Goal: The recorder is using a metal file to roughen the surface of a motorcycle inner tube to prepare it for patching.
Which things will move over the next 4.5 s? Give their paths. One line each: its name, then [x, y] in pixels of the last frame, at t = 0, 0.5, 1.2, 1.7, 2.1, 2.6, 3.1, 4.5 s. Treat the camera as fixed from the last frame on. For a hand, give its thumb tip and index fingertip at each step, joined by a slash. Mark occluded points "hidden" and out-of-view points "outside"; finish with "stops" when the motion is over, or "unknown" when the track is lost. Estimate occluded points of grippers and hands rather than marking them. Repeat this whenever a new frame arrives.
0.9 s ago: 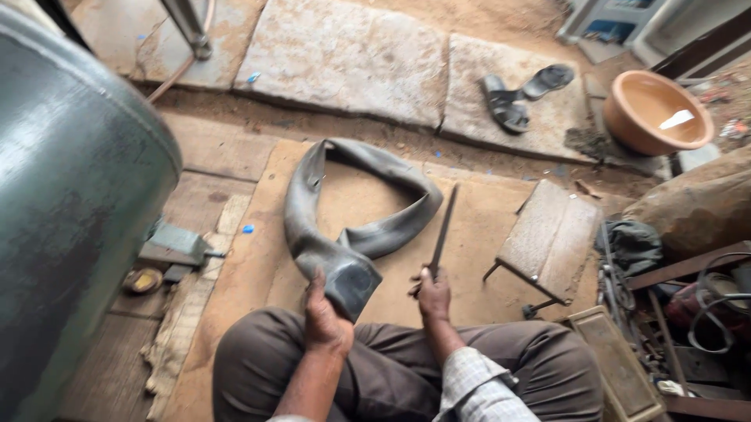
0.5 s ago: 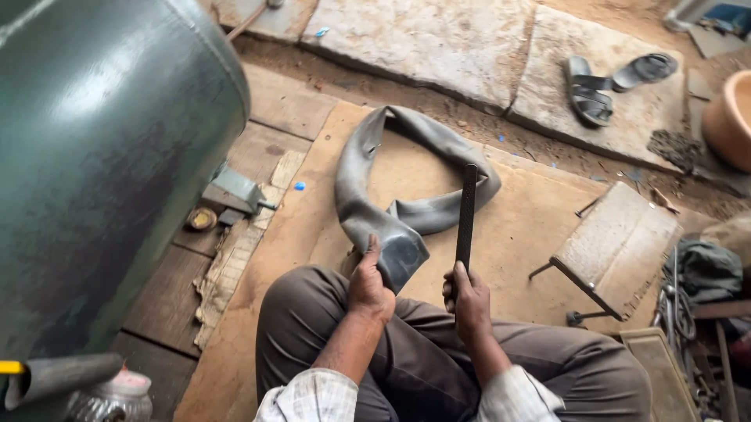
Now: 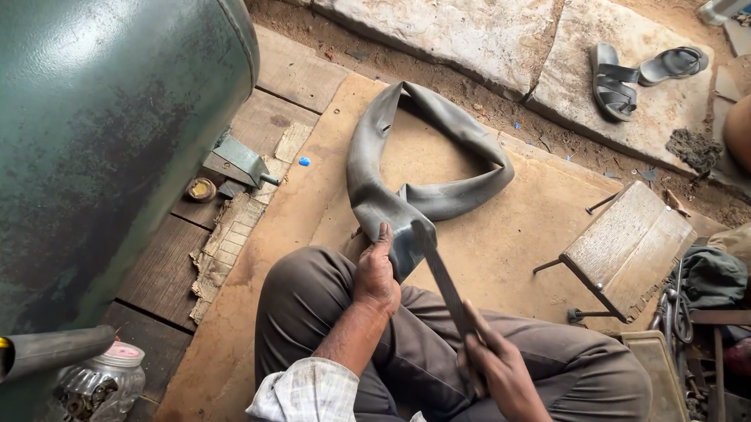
flat metal file: [447, 291] [430, 242] [437, 284] [417, 240] [392, 216] [408, 248] [425, 285] [398, 226]
gray rubber inner tube: [385, 209] [385, 211] [384, 207] [375, 210] [368, 211] [373, 204] [378, 207] [370, 205]
left hand: [382, 224]/[391, 219] [387, 229]/[402, 230] [384, 227]/[397, 244] [379, 230]/[393, 227] [380, 230]/[398, 230] [382, 226]/[400, 225] stops
right hand: [468, 338]/[466, 302] [445, 289]/[446, 260] [453, 330]/[452, 299] [433, 287]/[432, 260] [410, 263]/[411, 238] [426, 296]/[427, 266] [441, 330]/[442, 297] [419, 273]/[418, 247]

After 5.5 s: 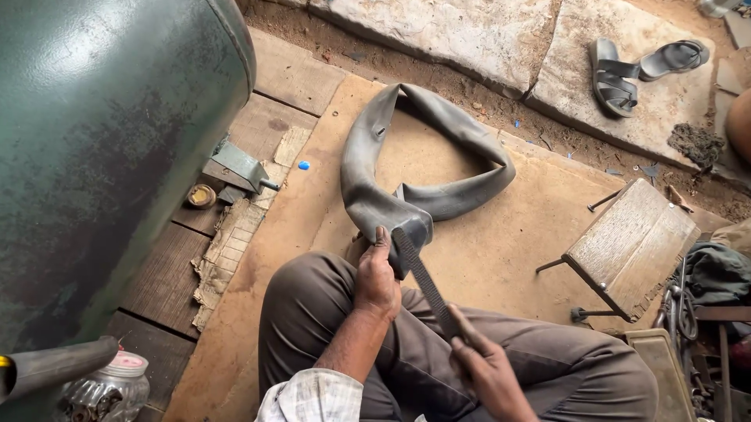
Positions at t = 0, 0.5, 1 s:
flat metal file: [427, 288] [431, 257] [423, 220]
right hand: [452, 337]/[449, 303] [455, 308]/[452, 276] [437, 271]/[437, 241]

